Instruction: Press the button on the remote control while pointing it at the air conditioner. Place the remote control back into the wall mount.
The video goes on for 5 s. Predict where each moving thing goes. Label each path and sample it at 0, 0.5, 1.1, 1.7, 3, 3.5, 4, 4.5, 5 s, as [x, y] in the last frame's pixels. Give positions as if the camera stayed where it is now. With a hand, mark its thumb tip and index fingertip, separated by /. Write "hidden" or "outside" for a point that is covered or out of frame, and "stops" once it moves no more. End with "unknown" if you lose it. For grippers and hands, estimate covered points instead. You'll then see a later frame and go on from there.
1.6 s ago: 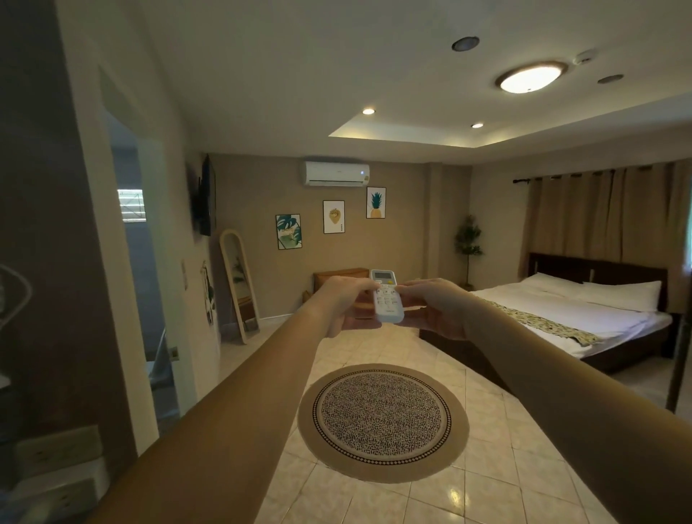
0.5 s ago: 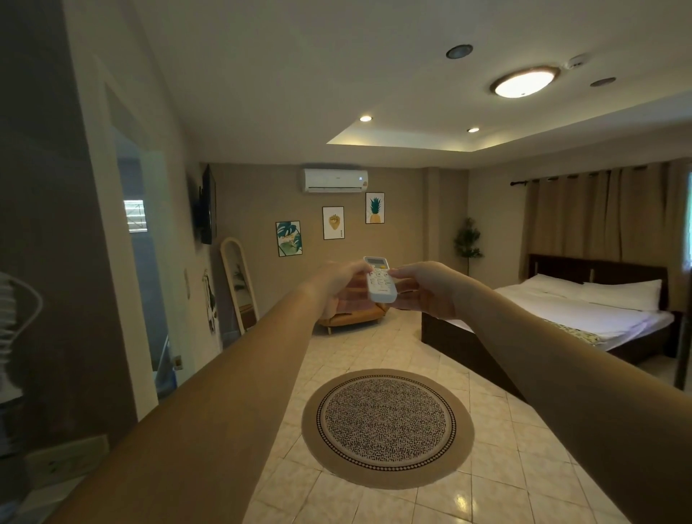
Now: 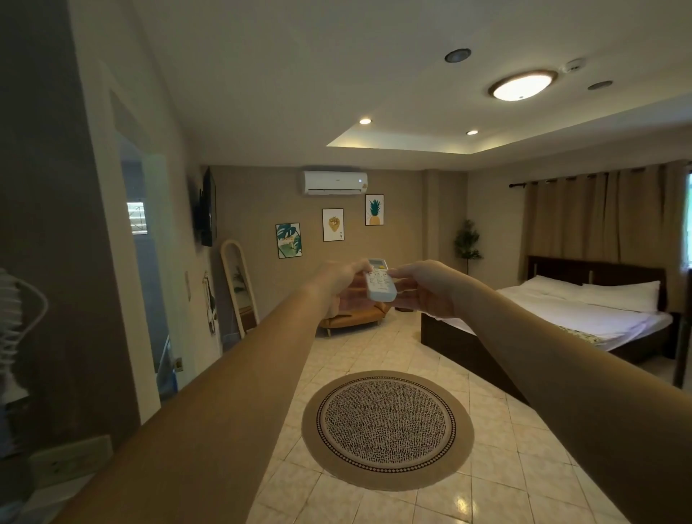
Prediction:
white air conditioner remote control: [378, 280] [378, 281] [380, 282] [384, 286] [384, 300] [353, 320] [265, 335] [114, 383] outside
left hand: [373, 270]/[372, 278] [372, 272]/[373, 280] [372, 274]/[374, 270] [378, 282]/[378, 266] [378, 296]/[377, 280] [346, 316]/[343, 297] [255, 332]/[255, 311] [99, 381]/[108, 356] outside
right hand: [387, 277]/[383, 282] [386, 279]/[383, 285] [389, 278]/[382, 273] [397, 282]/[389, 270] [399, 298]/[390, 285] [369, 317]/[358, 303] [282, 332]/[271, 314] [130, 374]/[128, 355] outside/[3, 415]

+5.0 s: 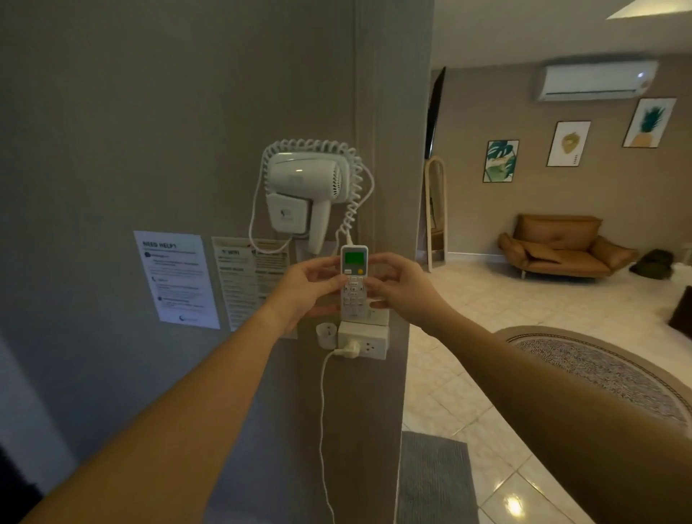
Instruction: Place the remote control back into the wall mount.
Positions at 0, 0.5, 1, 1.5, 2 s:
white air conditioner remote control: [354, 283] [324, 309] [323, 310] [324, 318] [323, 322]
left hand: [346, 282]/[349, 262] [316, 309]/[319, 294] [316, 311]/[318, 297] [317, 315]/[319, 304] [317, 320]/[320, 310]
right hand: [366, 280]/[364, 263] [334, 306]/[334, 294] [331, 310]/[332, 298] [333, 315]/[333, 307] [331, 323]/[330, 317]

